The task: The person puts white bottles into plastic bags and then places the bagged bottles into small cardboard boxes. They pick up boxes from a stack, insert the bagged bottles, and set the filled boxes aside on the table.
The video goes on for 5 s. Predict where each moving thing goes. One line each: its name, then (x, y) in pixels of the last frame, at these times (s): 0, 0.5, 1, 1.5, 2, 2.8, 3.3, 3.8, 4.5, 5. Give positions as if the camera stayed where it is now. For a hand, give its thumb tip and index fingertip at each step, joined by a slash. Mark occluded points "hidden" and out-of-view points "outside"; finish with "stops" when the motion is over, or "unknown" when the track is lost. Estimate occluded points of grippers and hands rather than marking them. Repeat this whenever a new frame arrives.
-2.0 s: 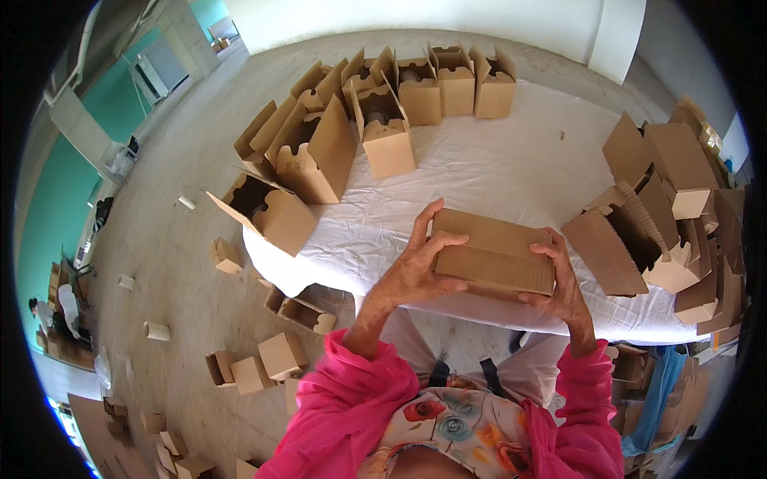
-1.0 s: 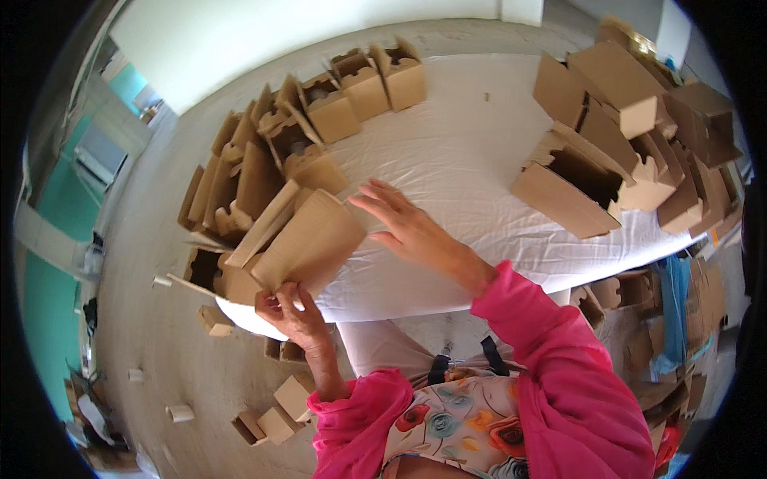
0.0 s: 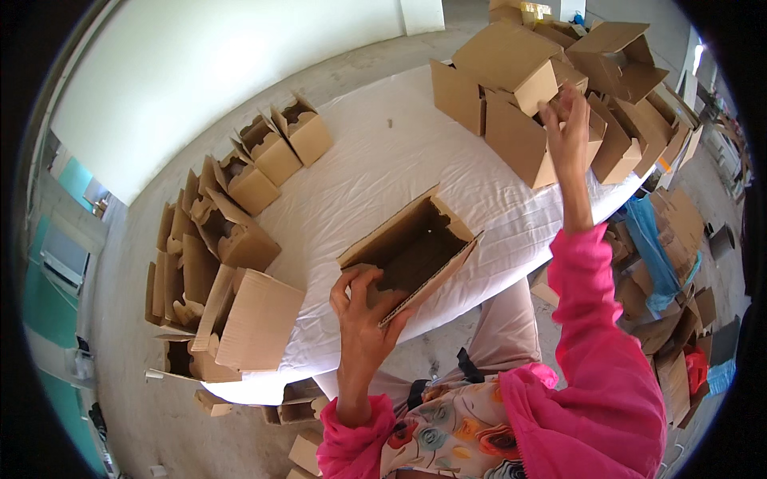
small cardboard box: (410, 255) (388, 258) (388, 260) (390, 260) (394, 261) (385, 270) (399, 270) (395, 275) (383, 275) (381, 279)
small cardboard box: (508, 65) (498, 66) (452, 100) (451, 158) (444, 151) (434, 160) (423, 170) stops
white bottle in a plastic bag: hidden hidden hidden hidden hidden (410, 152) (376, 252) (369, 225) (386, 280) (387, 287)
left hand: (409, 314)/(395, 298) (398, 316)/(385, 293) (403, 317)/(390, 295) (407, 316)/(395, 297) (409, 316)/(399, 295) (400, 310)/(372, 291) (382, 311)/(370, 307) (370, 318)/(375, 311) (357, 326)/(364, 315) (345, 334)/(348, 327)
right hand: (536, 106)/(557, 90) (518, 52)/(524, 59) (473, 88)/(487, 99) (468, 183)/(463, 174) (452, 174)/(437, 160) (401, 212)/(374, 196) (419, 246)/(393, 227) (404, 244)/(383, 222) (413, 261)/(400, 253) (453, 287)/(452, 244)

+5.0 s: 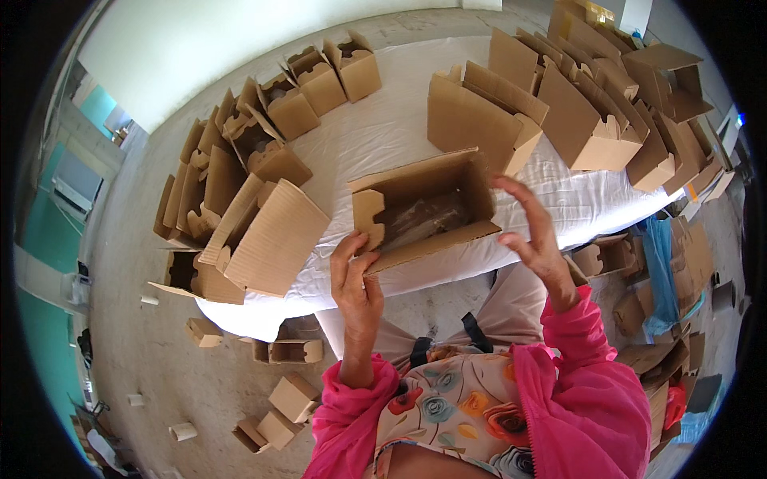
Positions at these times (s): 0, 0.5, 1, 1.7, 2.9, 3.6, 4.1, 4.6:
small cardboard box: (423, 208) (413, 208) (414, 212) (321, 118) (322, 130) stops
small cardboard box: (485, 117) (485, 117) (485, 117) (485, 117) (451, 180) stops
left hand: (368, 264)/(375, 256) (368, 234)/(333, 207) (365, 225)/(361, 198) (365, 246)/(353, 221) (426, 222)/(423, 201) (401, 214)/(399, 218) (412, 231)/(406, 215) (410, 234)/(408, 220)
right hand: (491, 232)/(497, 190) (457, 202)/(467, 156) (458, 236)/(454, 188) (329, 139)/(352, 105) (499, 165)/(486, 182) (508, 188)/(519, 179) (535, 168)/(531, 150) (587, 126)/(588, 126)

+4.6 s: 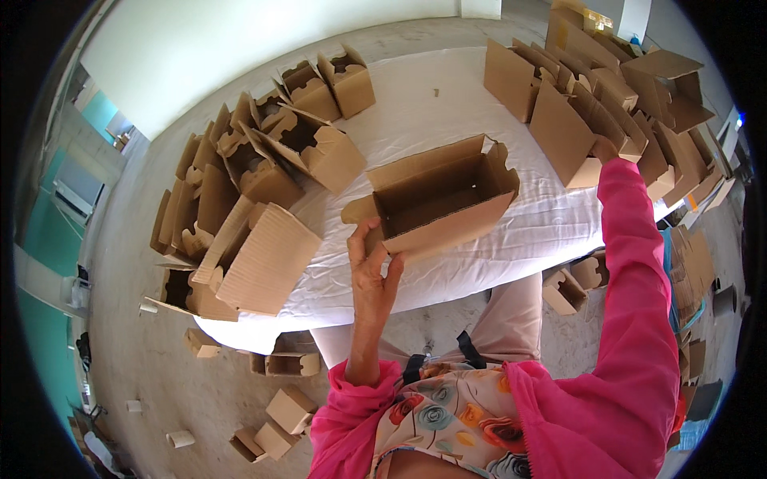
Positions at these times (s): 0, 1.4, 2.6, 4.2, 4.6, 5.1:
small cardboard box: (578, 134) (564, 116) (547, 127) stops
white bottle: hidden (593, 136) (411, 209) (422, 223) hidden hidden
left hand: (401, 256)/(398, 243) (398, 252)/(398, 238) (401, 252)/(391, 250) (409, 245)/(397, 233) (411, 241)/(414, 218) (407, 240)/(406, 207)
right hand: (586, 139)/(587, 138) (571, 129)/(569, 118) (447, 207)/(421, 196) (466, 181)/(463, 181) (452, 208)/(444, 197) (450, 203)/(439, 197)

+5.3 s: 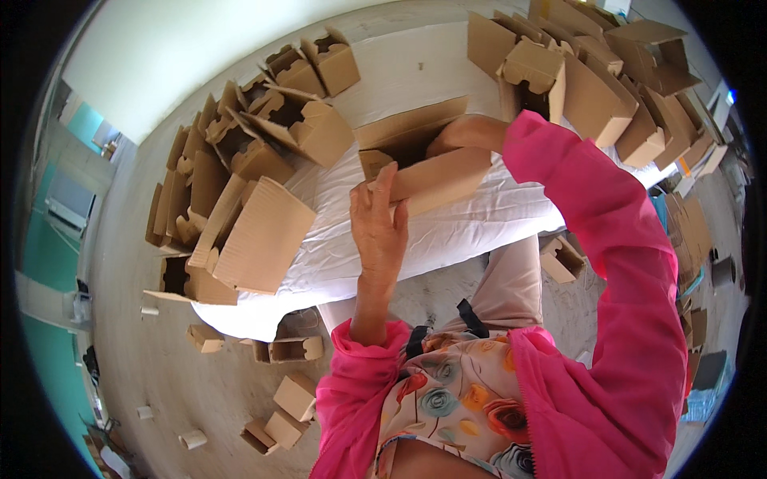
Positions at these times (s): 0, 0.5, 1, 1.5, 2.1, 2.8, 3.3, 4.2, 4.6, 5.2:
small cardboard box: (422, 158) (425, 157) (442, 147) (427, 124) (433, 97) (418, 122) (403, 164) (398, 173) stops
white bottle: hidden hidden hidden hidden hidden hidden (373, 158) (444, 31) (396, 82) (384, 78)
clear plastic zip bag: hidden hidden (329, 420) (341, 412) (350, 406) (227, 356) (263, 165) (327, 69) (372, 111) (379, 68)
left hand: (402, 203)/(393, 168) (404, 202)/(384, 164) (339, 372)/(333, 363) (334, 397)/(329, 392) (374, 412)/(365, 406) (271, 386)/(265, 376) (355, 181)/(349, 166) (343, 124)/(355, 112) (360, 116)/(368, 110) (337, 37)/(320, 18)
right hand: (445, 164)/(438, 162) (447, 156)/(439, 153) (447, 144)/(446, 138) (451, 98)/(442, 105) (457, 92)/(452, 91) (436, 132)/(425, 128) (400, 166)/(386, 150) (395, 90)/(394, 26) (397, 144)/(373, 78) (377, 35)/(380, 27)

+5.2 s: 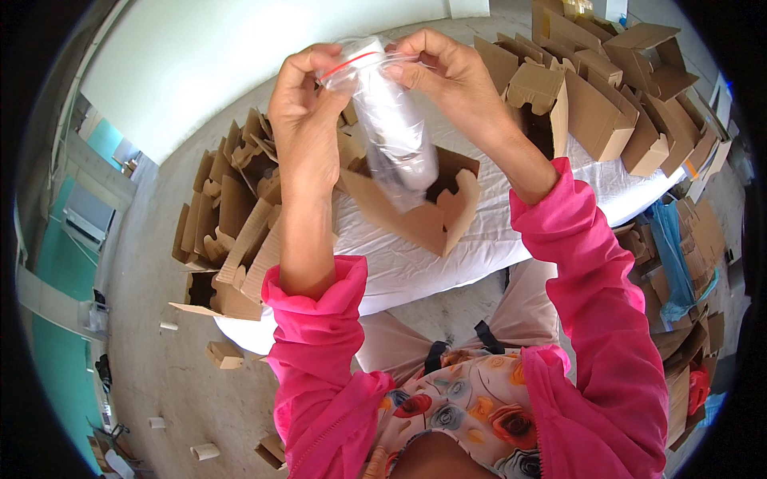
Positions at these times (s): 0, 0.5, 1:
small cardboard box: (413, 198) (413, 198) (424, 215)
white bottle: (393, 120) (411, 103) (385, 190)
clear plastic zip bag: (386, 120) (390, 103) (381, 191)
left hand: (352, 78)/(336, 62) (344, 131)/(332, 100) (396, 229)/(384, 216)
right hand: (387, 74)/(389, 66) (395, 103)/(399, 53) (392, 204)/(384, 175)

